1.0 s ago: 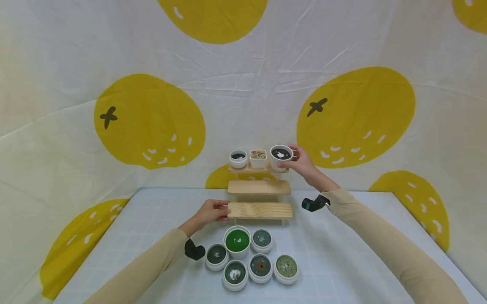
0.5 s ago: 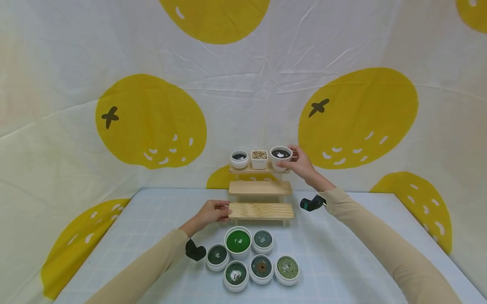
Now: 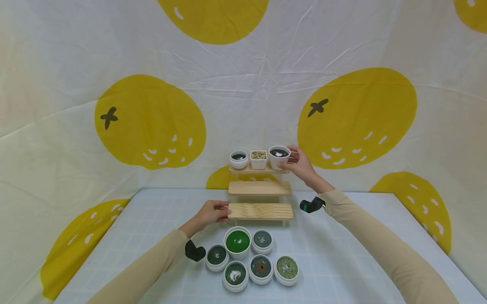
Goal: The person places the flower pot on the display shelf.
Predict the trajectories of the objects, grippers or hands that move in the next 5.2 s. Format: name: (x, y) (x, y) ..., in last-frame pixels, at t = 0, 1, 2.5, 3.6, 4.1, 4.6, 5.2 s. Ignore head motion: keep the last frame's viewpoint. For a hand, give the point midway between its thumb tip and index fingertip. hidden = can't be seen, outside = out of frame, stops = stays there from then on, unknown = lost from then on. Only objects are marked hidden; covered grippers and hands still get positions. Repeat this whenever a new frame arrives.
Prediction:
round white pot with light green filling: (287, 270) (287, 270) (287, 270) (287, 270) (287, 270) (287, 269) (288, 246)
right hand: (282, 156) (291, 164) (283, 248) (289, 269) (285, 271) (287, 272) (286, 248)

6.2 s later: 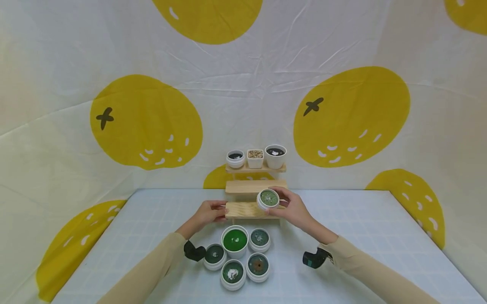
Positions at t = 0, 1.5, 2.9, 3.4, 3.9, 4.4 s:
round white pot with light green filling: (269, 200) (245, 183) (237, 180) stops
right hand: (266, 201) (243, 185) (241, 181) (243, 184) (244, 193) (250, 212)

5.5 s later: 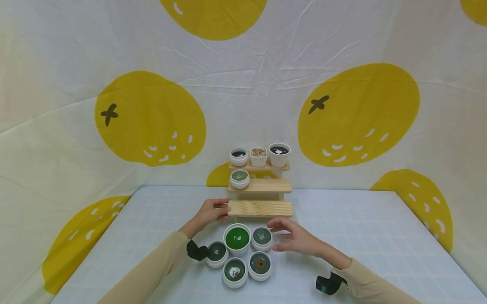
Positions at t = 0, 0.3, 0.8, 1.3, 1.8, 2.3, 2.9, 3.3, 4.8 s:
round white pot with gray-green filling: (262, 238) (262, 238) (262, 238) (262, 238) (261, 239) (263, 238) (272, 233) (280, 227) (271, 194)
right hand: (269, 238) (268, 240) (266, 240) (262, 241) (260, 241) (261, 242) (270, 236) (278, 229) (270, 195)

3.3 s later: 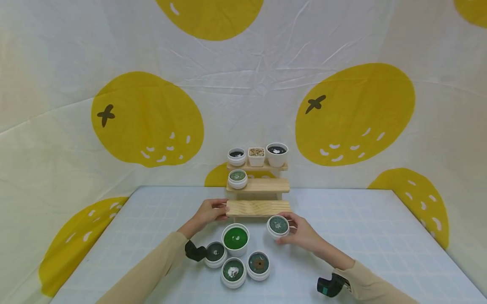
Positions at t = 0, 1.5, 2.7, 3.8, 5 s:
round white pot with gray-green filling: (278, 226) (269, 194) (263, 181) stops
right hand: (276, 229) (268, 195) (263, 182) (266, 180) (263, 218)

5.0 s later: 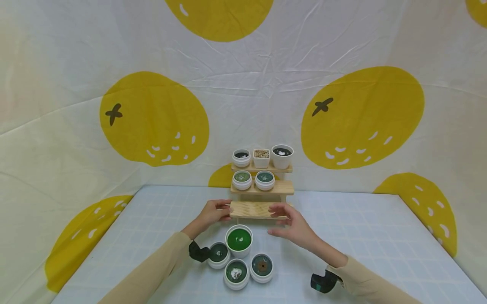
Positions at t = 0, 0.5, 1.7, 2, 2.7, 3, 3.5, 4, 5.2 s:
round white pot with brown-spotted teal filling: (262, 268) (262, 268) (262, 268) (262, 268) (263, 269) (266, 262) (276, 244) (288, 225) (292, 189)
right hand: (267, 220) (270, 245) (263, 268) (261, 269) (262, 271) (265, 265) (275, 247) (287, 227) (292, 190)

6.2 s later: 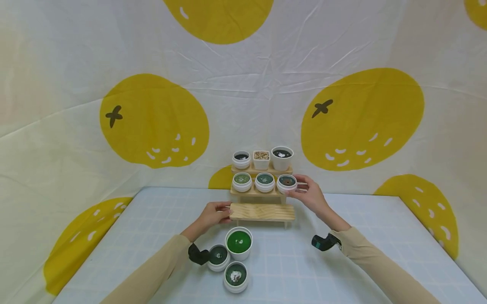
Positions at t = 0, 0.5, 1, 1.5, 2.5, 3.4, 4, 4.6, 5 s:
large white pot with bright green filling: (239, 243) (239, 243) (239, 243) (239, 243) (239, 243) (239, 242) (241, 241) (249, 227) (251, 218)
right hand: (290, 184) (289, 183) (292, 187) (276, 203) (248, 238) (238, 243) (239, 244) (248, 229) (249, 218)

